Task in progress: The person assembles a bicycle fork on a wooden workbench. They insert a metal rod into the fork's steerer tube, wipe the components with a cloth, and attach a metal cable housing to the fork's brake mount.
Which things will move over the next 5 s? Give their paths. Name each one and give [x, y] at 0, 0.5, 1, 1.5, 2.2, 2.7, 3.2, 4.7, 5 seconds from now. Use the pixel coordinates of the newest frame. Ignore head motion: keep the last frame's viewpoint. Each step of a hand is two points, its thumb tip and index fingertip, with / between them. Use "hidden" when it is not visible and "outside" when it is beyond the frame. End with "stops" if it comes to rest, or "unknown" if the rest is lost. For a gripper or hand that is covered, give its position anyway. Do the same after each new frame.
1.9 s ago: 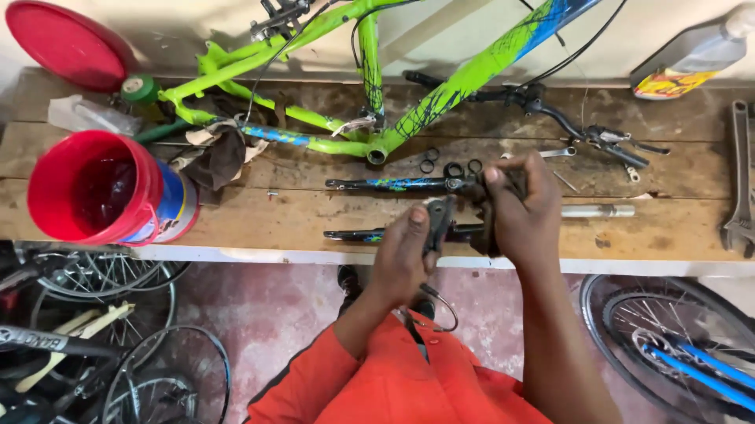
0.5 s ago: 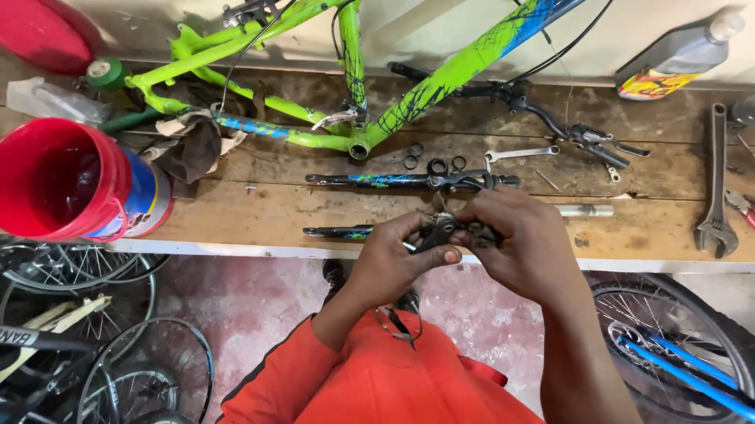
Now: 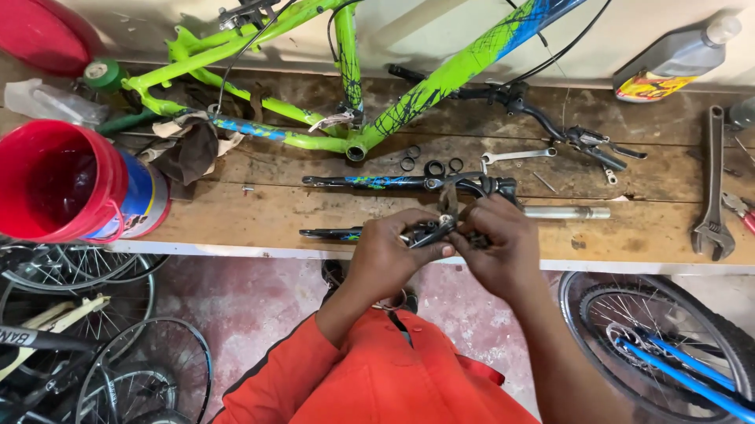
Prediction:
black V-brake arm with cable: [429, 233] [443, 237] [440, 227] [444, 240] [435, 224] [435, 230] [440, 226] [441, 249] [444, 261]
dark wiping cloth: [470, 230] [498, 247] [491, 260] [467, 258] [464, 256] [459, 258] [510, 243] [472, 295] [460, 297]
small metal hex tool: [405, 238] hidden hidden hidden hidden hidden hidden hidden [417, 250]
left hand: [453, 250]/[444, 219] [462, 258]/[463, 216] [452, 240]/[456, 203] [447, 249]/[456, 220] [441, 240]/[441, 215] [444, 253]/[438, 232] [443, 244]/[446, 214] [445, 266]/[450, 197] [444, 251]/[460, 218]
right hand: [447, 232]/[462, 236] [490, 219]/[509, 215] [460, 245]/[465, 233] [468, 232]/[464, 222] [452, 234]/[443, 239] [447, 235]/[442, 255] [486, 218]/[498, 221] [477, 234]/[457, 268] [467, 235]/[459, 270]

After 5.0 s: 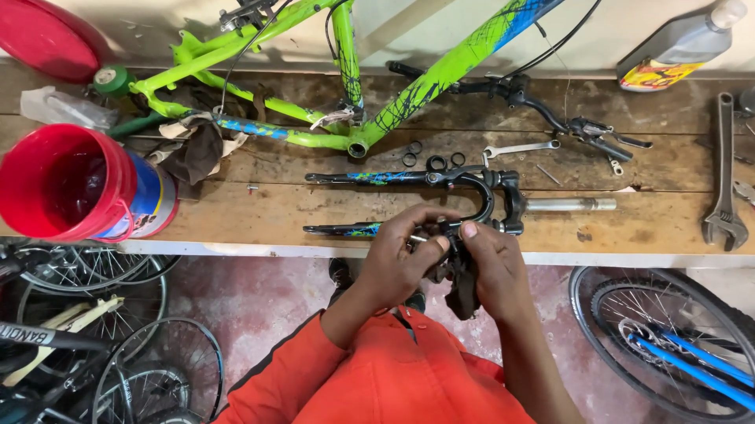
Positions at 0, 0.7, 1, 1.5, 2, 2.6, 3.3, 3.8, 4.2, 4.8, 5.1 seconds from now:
black V-brake arm with cable: [445, 250] [441, 248] [445, 251] [441, 261] [431, 261] [421, 254] [432, 232] [459, 245] [469, 235] [455, 251] [447, 251]
dark wiping cloth: [461, 285] [461, 282] [500, 240] [478, 246] [464, 253] [564, 175] [560, 160] stops
left hand: [445, 239]/[460, 207] [438, 233]/[448, 233] [438, 233]/[449, 242] [446, 238]/[449, 250] [433, 237]/[434, 254] [426, 223]/[428, 243] [418, 222]/[425, 231] [424, 224]/[434, 233] [436, 227]/[435, 236] [458, 243]/[450, 231] [436, 242]/[434, 232]
right hand: [468, 225]/[462, 261] [474, 227]/[460, 248] [496, 226]/[502, 201] [459, 240]/[461, 223] [438, 240]/[444, 236] [549, 166]/[565, 162] [425, 254]/[424, 250] [448, 258]/[444, 242] [461, 254]/[470, 222] [451, 258]/[459, 239] [465, 264]/[488, 245]

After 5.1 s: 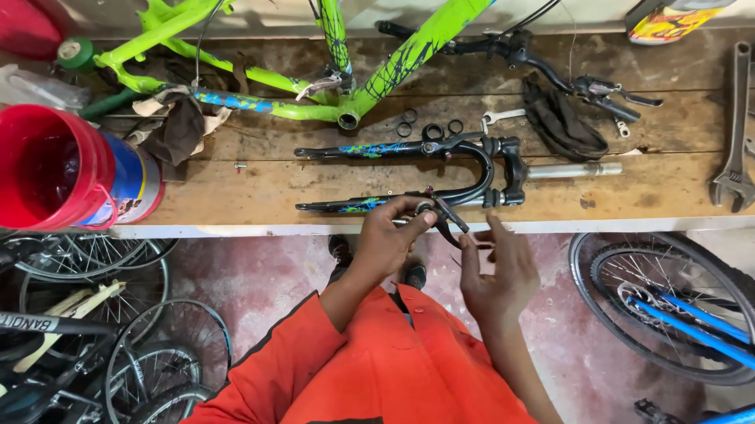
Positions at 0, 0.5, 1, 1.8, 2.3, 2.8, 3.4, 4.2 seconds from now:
black V-brake arm with cable: [445, 224] [441, 236] [436, 233] [436, 199] [440, 197] [451, 189] [460, 190] [447, 187]
small metal hex tool: hidden [401, 228] [395, 218] [398, 194] [401, 193] [406, 197] [409, 198] [400, 195]
left hand: [433, 214]/[431, 204] [434, 229]/[431, 214] [427, 217]/[424, 206] [422, 184]/[423, 182] [425, 182]/[425, 182] [426, 182]/[427, 189] [428, 184]/[429, 193] [422, 179]/[420, 186]
right hand: [463, 236]/[487, 215] [439, 259]/[452, 242] [433, 246]/[431, 253] [440, 214]/[441, 216] [451, 204]/[447, 197] [492, 198]/[472, 178] [509, 193]/[495, 182] [487, 198]/[479, 196]

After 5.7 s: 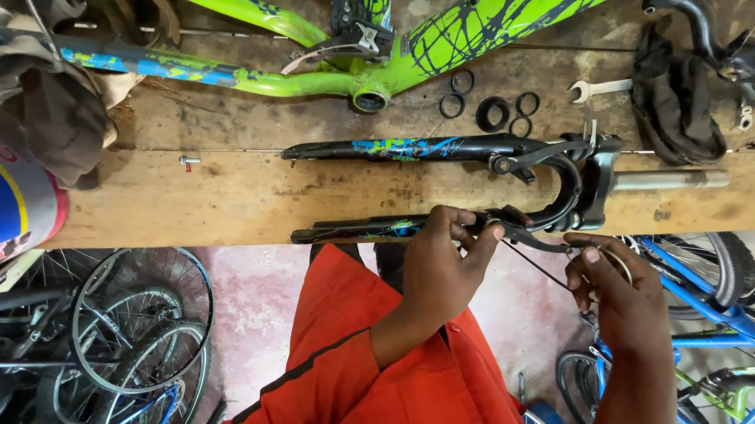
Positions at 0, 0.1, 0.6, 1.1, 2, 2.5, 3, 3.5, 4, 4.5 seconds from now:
black V-brake arm with cable: [523, 236] [524, 237] [528, 237] [520, 241] [527, 244] [518, 231] [500, 218] [498, 221] [496, 217] [498, 224]
left hand: [498, 231]/[467, 224] [499, 230]/[467, 226] [503, 236]/[464, 231] [478, 237]/[454, 227] [503, 258]/[482, 227] [493, 249]/[478, 221] [483, 232]/[468, 220] [473, 226]/[463, 221] [478, 231]/[470, 214] [481, 235]/[473, 216]
right hand: [588, 249]/[564, 240] [588, 247]/[564, 240] [589, 247]/[580, 262] [598, 248]/[610, 241] [539, 251]/[555, 247] [525, 232]/[541, 224] [515, 215]/[524, 216] [498, 232]/[523, 228] [504, 227]/[512, 222] [501, 227]/[512, 224]

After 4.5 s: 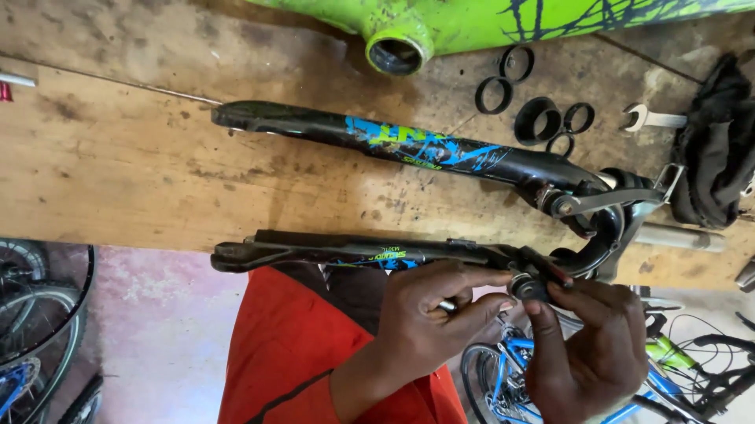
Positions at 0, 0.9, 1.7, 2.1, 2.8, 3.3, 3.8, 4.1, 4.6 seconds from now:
black V-brake arm with cable: [537, 291] [530, 291] [526, 287] [524, 287] [529, 292] [521, 288] [519, 271] [550, 291] [537, 295]
small metal hex tool: [446, 305] [460, 306] [456, 304] [452, 301] [450, 302] [447, 301] [450, 301] [445, 322] hidden
left hand: [510, 301]/[506, 273] [515, 297]/[507, 273] [512, 293]/[507, 272] [509, 292]/[503, 270] [505, 297]/[498, 279] [503, 294]/[485, 284] [508, 293]/[510, 264] [500, 316]/[496, 276] outside/[520, 401]
right hand: [534, 292]/[552, 293] [531, 290]/[560, 298] [531, 291]/[541, 283] [525, 282]/[528, 280] [522, 291]/[521, 258] [517, 288]/[513, 256] [537, 293]/[528, 265] [589, 382]/[635, 353] outside

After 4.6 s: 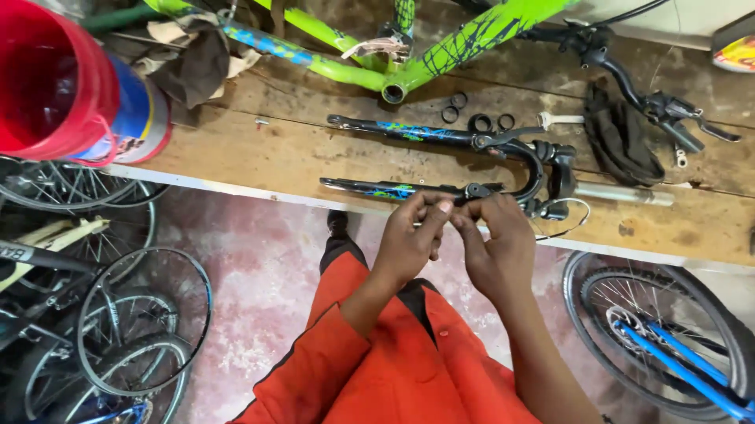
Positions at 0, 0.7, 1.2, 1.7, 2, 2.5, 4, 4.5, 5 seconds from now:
red grease bucket: [71, 88] [71, 88] [71, 88] [71, 88] [71, 88] [63, 93] [80, 88] [55, 85] [12, 93]
small silver bolt: [262, 121] [262, 121] [249, 119] [235, 116] [226, 114] [180, 108] [170, 147] [169, 157] [210, 152]
small metal hex tool: hidden hidden hidden hidden hidden hidden [59, 178] [44, 181] [106, 202]
left hand: [446, 204]/[451, 201] [268, 141]/[276, 139] [208, 128]/[217, 129] [190, 129]/[201, 132] [198, 127]/[211, 131] [68, 136]/[109, 146] [77, 138]/[55, 155] [49, 141]/[35, 158] [36, 176]/[58, 180]
right hand: [454, 214]/[462, 222] [283, 130]/[284, 121] [251, 120]/[253, 119] [234, 119]/[238, 113] [212, 119]/[207, 106] [150, 108]/[154, 98] [149, 137]/[145, 135] [145, 152]/[146, 153] [192, 147]/[190, 144]

